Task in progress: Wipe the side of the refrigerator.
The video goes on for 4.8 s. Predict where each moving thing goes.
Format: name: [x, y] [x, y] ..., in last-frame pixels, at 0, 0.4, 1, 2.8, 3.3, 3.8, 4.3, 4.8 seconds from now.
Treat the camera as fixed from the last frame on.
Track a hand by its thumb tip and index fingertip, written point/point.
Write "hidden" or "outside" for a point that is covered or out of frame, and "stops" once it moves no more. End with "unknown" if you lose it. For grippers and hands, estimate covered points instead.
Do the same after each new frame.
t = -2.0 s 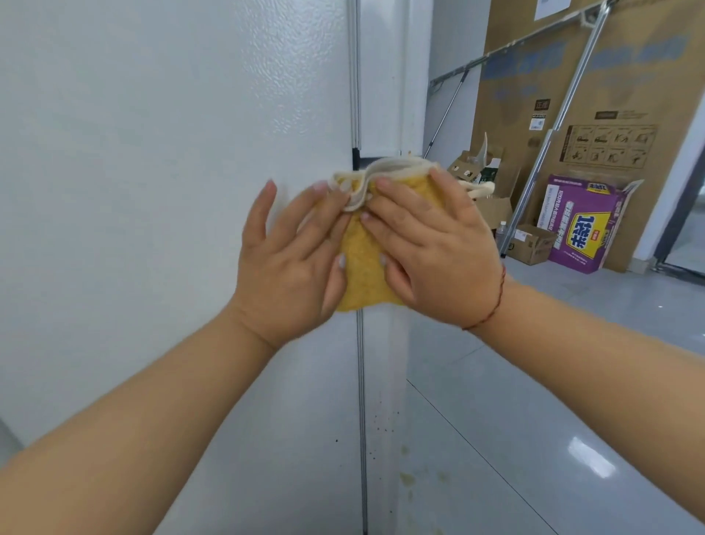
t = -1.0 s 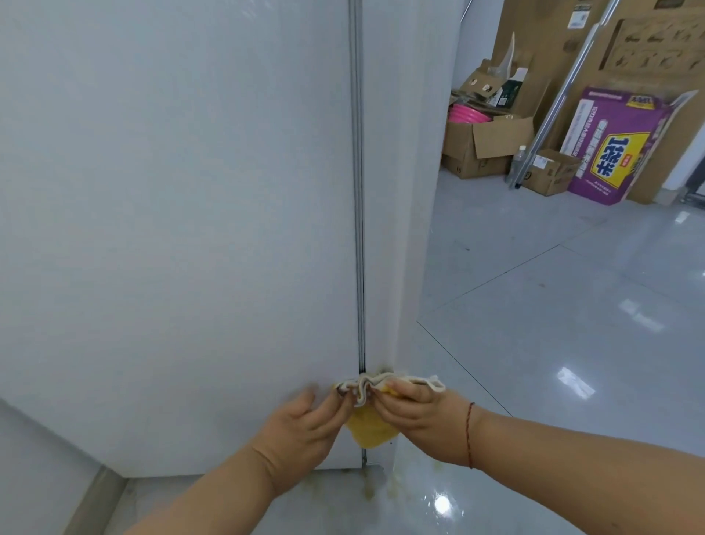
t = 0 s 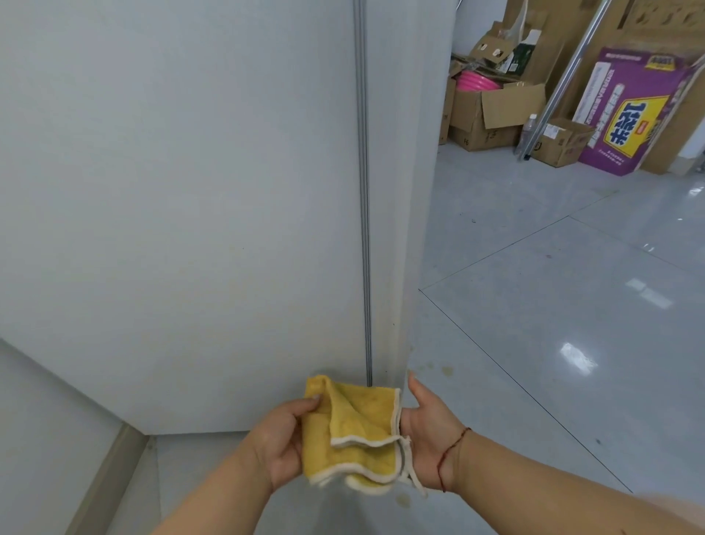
yellow rag with white trim: [352, 432] [370, 355] [373, 375] hidden hidden hidden [396, 366] [390, 423]
left hand: [325, 406]/[344, 414] [326, 359]/[349, 348] [337, 353]/[360, 353] unknown
right hand: [409, 371]/[351, 420] [408, 328]/[365, 342] [410, 332]/[374, 344] unknown

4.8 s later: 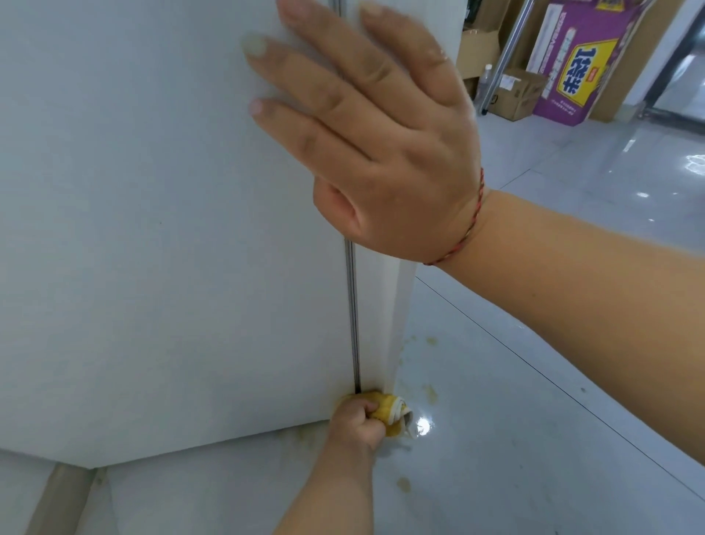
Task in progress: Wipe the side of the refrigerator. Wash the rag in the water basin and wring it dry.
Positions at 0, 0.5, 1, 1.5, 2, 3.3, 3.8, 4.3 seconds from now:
yellow rag with white trim: [383, 410] [387, 395] [366, 224] hidden hidden hidden hidden hidden
left hand: [372, 422]/[371, 402] [378, 407]/[385, 381] [371, 234]/[376, 173] unknown
right hand: [336, 109]/[290, 92] [330, 130]/[264, 79] [414, 82]/[336, 107] unknown

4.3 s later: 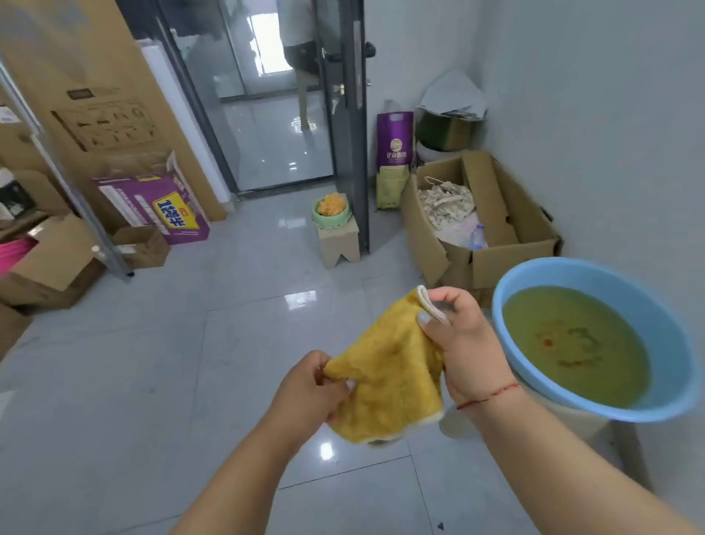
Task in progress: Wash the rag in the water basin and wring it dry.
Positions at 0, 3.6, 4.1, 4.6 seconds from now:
yellow rag with white trim: [389, 373] [568, 330] [594, 287] [596, 322]
left hand: [354, 385]/[340, 382] [559, 296]/[552, 314] unknown
right hand: [417, 316]/[420, 298] [602, 342]/[606, 346] [575, 291]/[582, 300] [622, 309]/[609, 334]

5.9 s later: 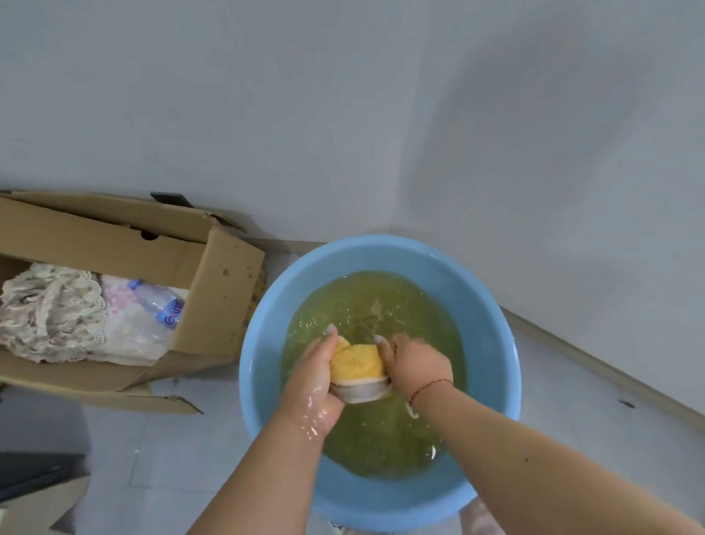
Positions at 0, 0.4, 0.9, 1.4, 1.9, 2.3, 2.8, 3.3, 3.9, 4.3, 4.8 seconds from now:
yellow rag with white trim: [358, 371] [359, 376] [391, 356] [385, 362] [379, 368] [378, 360] [423, 346] [383, 339] [379, 348] stops
left hand: [340, 325]/[347, 343] [354, 407]/[361, 350] [378, 320]/[382, 307] [355, 305]/[374, 321] [404, 326]/[397, 314] [387, 311]/[382, 330] [425, 223]/[464, 262] [415, 276]/[395, 307] [379, 330]/[367, 330] [387, 304]/[381, 331] [351, 308]/[368, 315]
right hand: [377, 330]/[392, 344] [394, 411]/[393, 404] [409, 371]/[388, 340] unknown

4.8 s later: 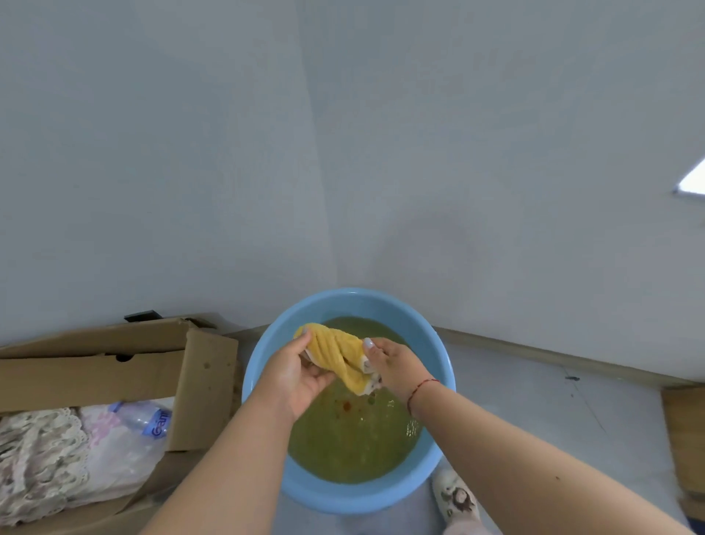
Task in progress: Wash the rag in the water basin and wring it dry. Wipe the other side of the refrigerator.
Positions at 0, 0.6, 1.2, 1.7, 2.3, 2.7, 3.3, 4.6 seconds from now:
yellow rag with white trim: [339, 355] [431, 350] outside outside hidden hidden hidden hidden
left hand: [315, 331]/[329, 335] [429, 358]/[416, 339] outside unknown
right hand: [363, 339]/[356, 345] [452, 282]/[432, 310] outside unknown

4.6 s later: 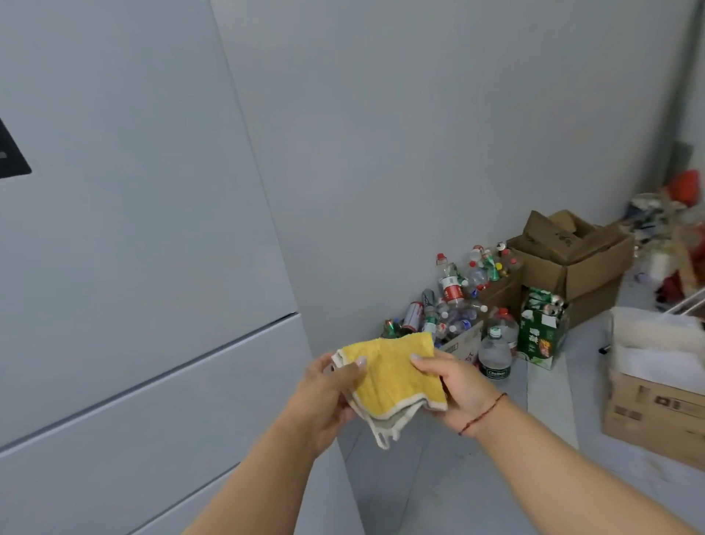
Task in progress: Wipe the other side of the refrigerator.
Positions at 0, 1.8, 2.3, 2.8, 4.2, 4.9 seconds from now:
yellow rag with white trim: [390, 379] hidden hidden [276, 223] outside [259, 166]
left hand: [364, 361]/[363, 357] [330, 196]/[331, 195] unknown

